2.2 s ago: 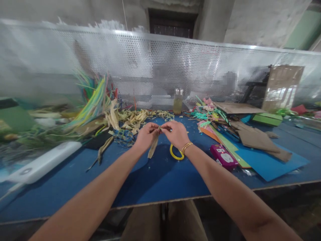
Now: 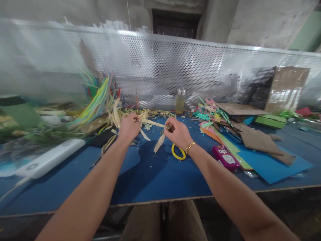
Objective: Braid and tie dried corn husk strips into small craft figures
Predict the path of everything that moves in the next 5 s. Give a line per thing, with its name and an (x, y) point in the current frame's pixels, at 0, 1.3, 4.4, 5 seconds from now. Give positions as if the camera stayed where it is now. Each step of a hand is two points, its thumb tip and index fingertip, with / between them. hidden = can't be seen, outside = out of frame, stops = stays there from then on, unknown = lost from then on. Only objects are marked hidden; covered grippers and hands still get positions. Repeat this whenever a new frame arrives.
left hand: (140, 121)/(140, 121) (164, 130)/(160, 129) (163, 132)/(163, 128) (166, 130)/(166, 133)
right hand: (167, 130)/(167, 128) (167, 129)/(164, 124) (176, 114)/(179, 119) (161, 126)/(163, 127)

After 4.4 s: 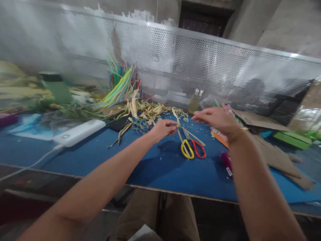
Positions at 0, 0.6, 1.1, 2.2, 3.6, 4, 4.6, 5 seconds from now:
bunch of dried corn husk strips: (179, 126) (175, 127) (175, 126) (178, 126) (174, 129) (174, 126) (171, 126) (170, 126)
right hand: (195, 114)/(196, 119) (177, 123)/(178, 124) (178, 126)/(178, 127) (179, 128)/(181, 129) (184, 127)/(184, 126) (178, 129)/(183, 131) (180, 133)/(184, 137) (180, 133)/(184, 137)

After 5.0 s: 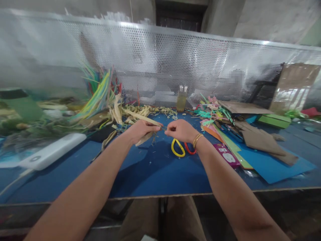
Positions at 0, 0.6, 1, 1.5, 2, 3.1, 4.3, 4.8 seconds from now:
bunch of dried corn husk strips: (154, 127) (165, 130) (166, 133) (168, 136) (166, 135) (162, 127) (160, 128) (161, 125)
right hand: (166, 132)/(170, 136) (161, 125)/(162, 128) (166, 117)/(168, 121) (181, 107)/(179, 111) (179, 110)/(178, 113) (168, 133)/(168, 133) (167, 129)/(169, 130) (169, 130)/(169, 131)

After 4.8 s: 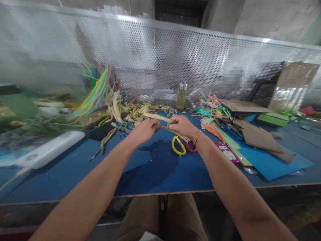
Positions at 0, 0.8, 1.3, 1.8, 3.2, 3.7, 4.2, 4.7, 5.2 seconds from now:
bunch of dried corn husk strips: (161, 123) (164, 128) (162, 127) (163, 132) (161, 130) (161, 128) (157, 125) (159, 127) (160, 133)
left hand: (159, 126)/(160, 129) (167, 128)/(163, 123) (165, 127)/(161, 123) (166, 133)/(162, 125) (164, 129)/(160, 122) (163, 127)/(162, 122) (157, 119)/(156, 118) (157, 117)/(157, 115) (159, 115)/(161, 115)
right hand: (170, 128)/(170, 129) (172, 115)/(172, 118) (166, 124)/(166, 124) (172, 121)/(173, 124) (192, 105)/(191, 110) (182, 105)/(178, 104) (161, 123)/(156, 120) (168, 116)/(163, 115) (156, 125)/(155, 129)

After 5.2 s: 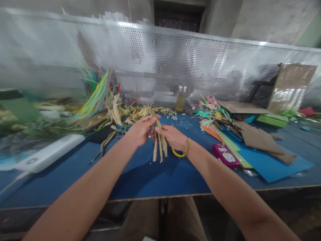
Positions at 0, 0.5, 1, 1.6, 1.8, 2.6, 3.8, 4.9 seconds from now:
bunch of dried corn husk strips: (159, 136) (170, 126) (173, 125) (171, 124) (169, 123) (164, 125) (164, 121) (166, 123)
left hand: (158, 118)/(160, 118) (170, 133)/(171, 135) (167, 129)/(165, 134) (167, 128)/(166, 133) (166, 126)/(165, 132) (164, 129)/(164, 132) (166, 131)/(162, 133) (162, 132)/(160, 129)
right hand: (155, 127)/(154, 132) (169, 116)/(167, 118) (168, 117)/(165, 121) (170, 115)/(172, 121) (167, 119)/(171, 122) (166, 125)/(168, 125) (166, 124)/(167, 126) (172, 120)/(172, 119)

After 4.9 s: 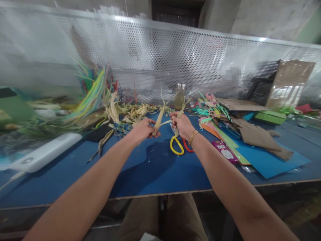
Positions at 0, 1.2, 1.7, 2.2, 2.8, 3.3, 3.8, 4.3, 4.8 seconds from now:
bunch of dried corn husk strips: (165, 120) (171, 121) (168, 115) (163, 116) (163, 115) (168, 117) (166, 119) (162, 118) (161, 120)
left hand: (160, 130)/(158, 127) (167, 130)/(167, 134) (163, 128)/(164, 128) (163, 130)/(166, 130) (164, 130)/(163, 130) (165, 135)/(166, 133) (165, 130)/(166, 134) (165, 129)/(164, 132) (163, 131)/(165, 130)
right hand: (170, 118)/(170, 117) (172, 118)/(171, 116) (166, 119)/(169, 121) (160, 127)/(164, 126) (162, 125)/(165, 126) unknown

